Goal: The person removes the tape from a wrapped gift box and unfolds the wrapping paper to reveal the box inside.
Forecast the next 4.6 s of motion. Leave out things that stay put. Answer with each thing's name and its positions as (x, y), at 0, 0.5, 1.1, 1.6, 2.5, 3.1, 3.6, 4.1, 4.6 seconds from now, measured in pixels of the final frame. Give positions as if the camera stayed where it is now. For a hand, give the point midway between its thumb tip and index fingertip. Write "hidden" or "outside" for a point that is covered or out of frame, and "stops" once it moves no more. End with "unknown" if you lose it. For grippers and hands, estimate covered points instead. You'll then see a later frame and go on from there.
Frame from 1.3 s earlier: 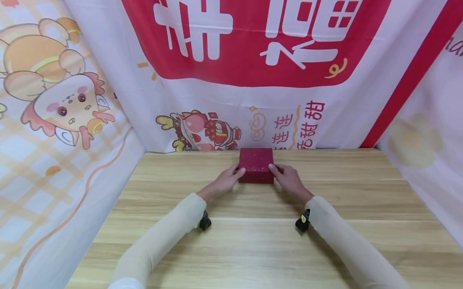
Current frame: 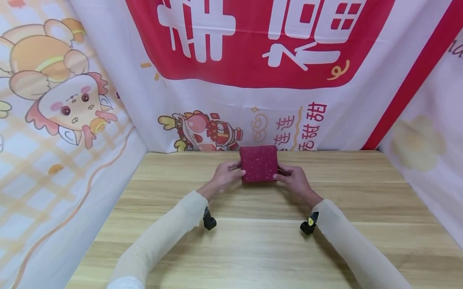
gift box wrapped in red speckled paper: (259, 164) (260, 165) (260, 166) (260, 168) (259, 168) (261, 174) (259, 177) stops
left hand: (240, 166) (242, 168) (241, 164) (239, 164) (238, 169) (238, 167) (239, 174) stops
right hand: (271, 169) (277, 161) (272, 164) (271, 169) (272, 170) (273, 179) (273, 177) (271, 181) (272, 175)

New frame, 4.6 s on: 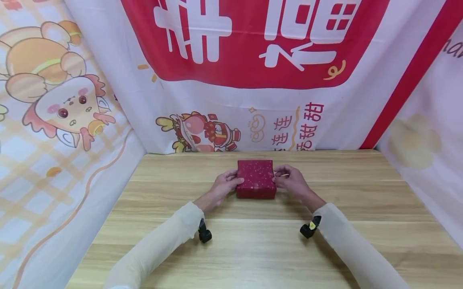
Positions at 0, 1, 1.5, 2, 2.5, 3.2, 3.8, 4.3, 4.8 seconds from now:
right hand: (270, 175) (268, 176) (267, 174) (267, 174) (271, 174) (275, 174) (278, 173) (282, 169) (269, 172)

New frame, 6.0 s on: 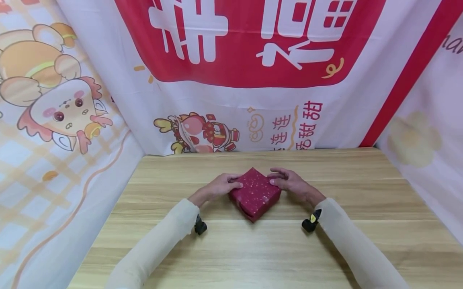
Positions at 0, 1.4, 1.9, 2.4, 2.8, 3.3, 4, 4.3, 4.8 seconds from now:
right hand: (267, 175) (269, 174) (271, 171) (272, 182) stops

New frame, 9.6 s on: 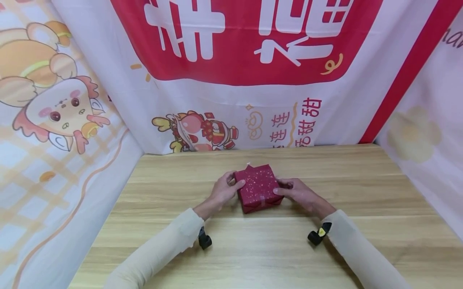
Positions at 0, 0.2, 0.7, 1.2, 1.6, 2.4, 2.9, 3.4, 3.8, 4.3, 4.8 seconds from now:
left hand: (236, 175) (237, 175) (238, 177) (241, 182) (242, 184) (243, 184) (241, 181) stops

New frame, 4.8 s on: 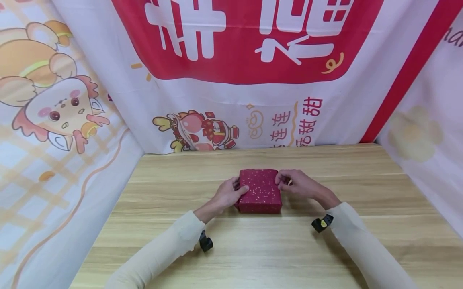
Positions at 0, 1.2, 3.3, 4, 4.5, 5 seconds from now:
right hand: (274, 185) (274, 184) (280, 184) (282, 181) (285, 178) (280, 187)

